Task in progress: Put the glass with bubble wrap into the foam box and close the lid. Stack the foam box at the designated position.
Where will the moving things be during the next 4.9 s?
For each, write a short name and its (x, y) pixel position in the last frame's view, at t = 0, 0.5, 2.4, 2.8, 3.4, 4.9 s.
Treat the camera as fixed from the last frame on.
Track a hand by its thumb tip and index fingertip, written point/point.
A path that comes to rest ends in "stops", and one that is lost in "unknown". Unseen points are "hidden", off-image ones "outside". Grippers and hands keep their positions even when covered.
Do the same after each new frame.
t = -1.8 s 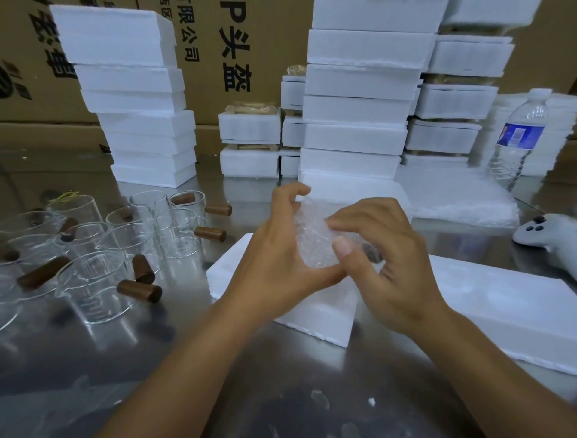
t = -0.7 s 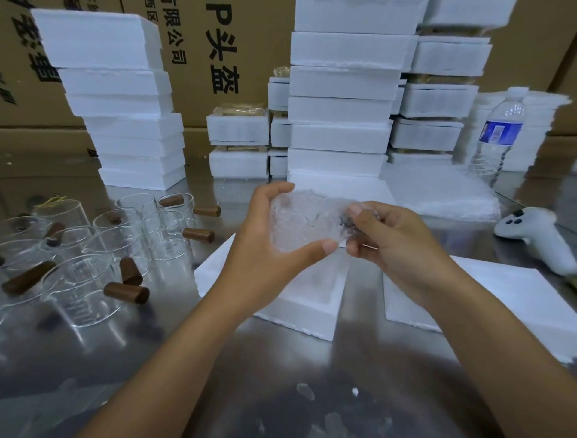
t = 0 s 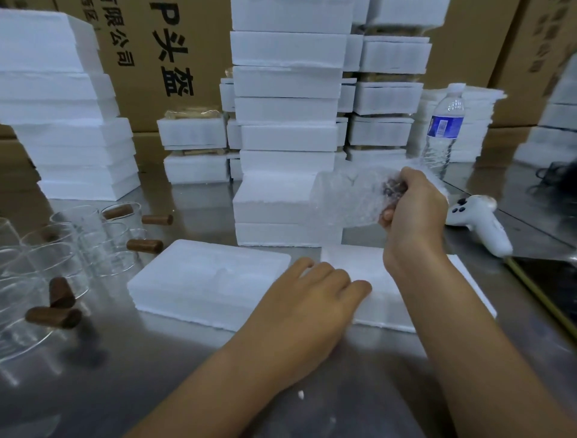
bubble-wrapped glass cup with wooden handle: (353, 196) (321, 235) (279, 254) (279, 254) hidden hidden
white foam box base: (401, 287) (339, 281) (284, 296) (284, 296) (284, 296) (300, 302)
white foam box lid: (212, 283) (212, 283) hidden (252, 191) (311, 235) (313, 252)
left hand: (334, 318)/(355, 291) (303, 286)/(315, 269) unknown
right hand: (399, 172)/(398, 185) (350, 201)/(345, 210) (352, 222)/(357, 249) (361, 162)/(333, 175) (337, 201)/(333, 211) (349, 229)/(332, 224)

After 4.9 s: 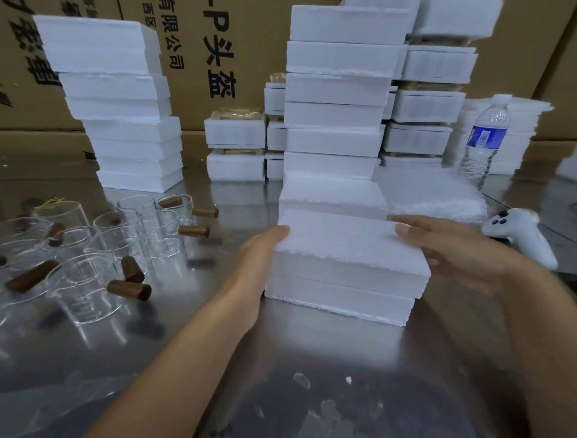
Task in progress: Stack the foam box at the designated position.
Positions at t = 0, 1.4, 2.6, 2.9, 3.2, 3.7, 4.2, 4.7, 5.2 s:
white foam box base: (339, 298) (344, 180) (332, 184) stops
white foam box lid: (348, 253) (353, 140) (346, 149) stops
left hand: (295, 226)/(289, 231) (255, 209)/(269, 211) unknown
right hand: (399, 231)/(375, 226) (387, 118)/(382, 132) unknown

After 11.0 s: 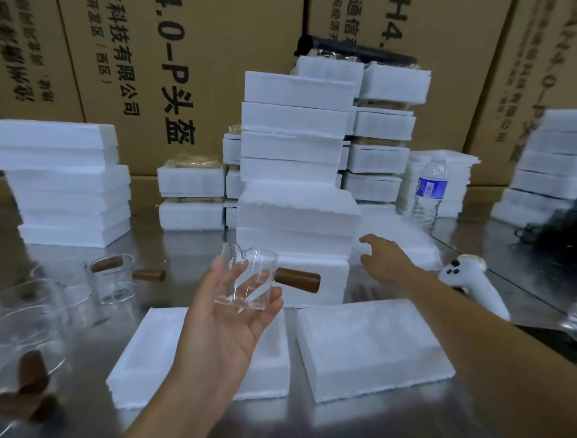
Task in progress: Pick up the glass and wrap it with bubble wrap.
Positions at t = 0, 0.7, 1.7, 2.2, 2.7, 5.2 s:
glass cup with wooden handle: (247, 277) (245, 275) (176, 255) (227, 274) (273, 275) hidden
bubble wrap sheet: (401, 237) (399, 239) (278, 311) (278, 347) (278, 325) (303, 286)
left hand: (225, 256)/(257, 260) (224, 256)/(258, 255) (149, 241)/(195, 234) (212, 252)/(235, 244) (277, 289)/(250, 251) (216, 261)/(196, 228)
right hand: (363, 254)/(361, 236) (373, 239)/(377, 249) (191, 371)/(215, 344) (293, 279)/(297, 243) (314, 270)/(304, 268) unknown

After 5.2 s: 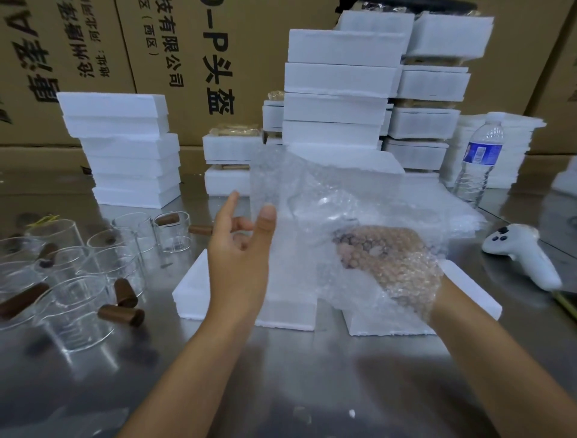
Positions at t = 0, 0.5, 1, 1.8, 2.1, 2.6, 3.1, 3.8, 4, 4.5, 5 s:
glass cup with wooden handle: hidden (297, 228) (275, 236) (293, 239) (308, 245) (277, 229) (302, 245) (317, 264) stops
bubble wrap sheet: (347, 230) (346, 246) (322, 232) (350, 217) (363, 215) (317, 194) (344, 202) (323, 228) (325, 233) (327, 247) (324, 253)
left hand: (270, 204)/(247, 182) (295, 225)/(284, 201) (261, 209)/(278, 205) (310, 235)/(304, 215) (337, 259)/(314, 220) (284, 218)/(273, 194) (329, 252)/(299, 203) (345, 268)/(325, 233) (348, 274)/(331, 221) (349, 277)/(337, 233) (352, 286)/(322, 221)

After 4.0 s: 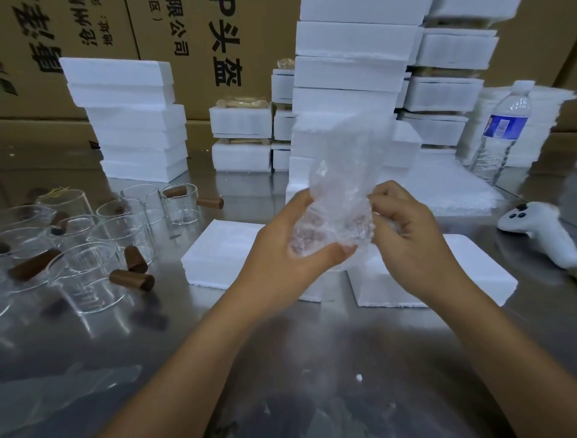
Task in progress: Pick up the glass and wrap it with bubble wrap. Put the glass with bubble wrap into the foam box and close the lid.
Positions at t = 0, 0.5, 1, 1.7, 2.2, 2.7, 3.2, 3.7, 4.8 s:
white foam box base: (431, 273) (431, 273) (431, 273) (431, 273) (431, 273) (431, 273) (431, 273) (404, 273) (391, 269)
glass cup with wooden handle: (329, 230) (327, 234) (330, 231) (330, 237) (319, 215) (333, 229) (420, 211) (366, 242) (334, 241)
bubble wrap sheet: (338, 199) (338, 213) (335, 218) (329, 234) (322, 214) (336, 227) (419, 213) (369, 242) (337, 241)
left hand: (360, 242)/(344, 187) (361, 245)/(350, 200) (365, 254)/(335, 187) (361, 262)/(333, 212) (346, 229)/(312, 216) (362, 260)/(342, 235) (370, 267)/(365, 237) (362, 269)/(359, 270) (322, 252)/(318, 223)
right hand: (348, 211)/(338, 221) (348, 202)/(353, 182) (343, 199)/(342, 204) (360, 203)/(335, 236) (376, 180)/(368, 194) (369, 190)/(360, 206) (460, 184)/(455, 194) (402, 215)/(394, 226) (436, 242)/(441, 238)

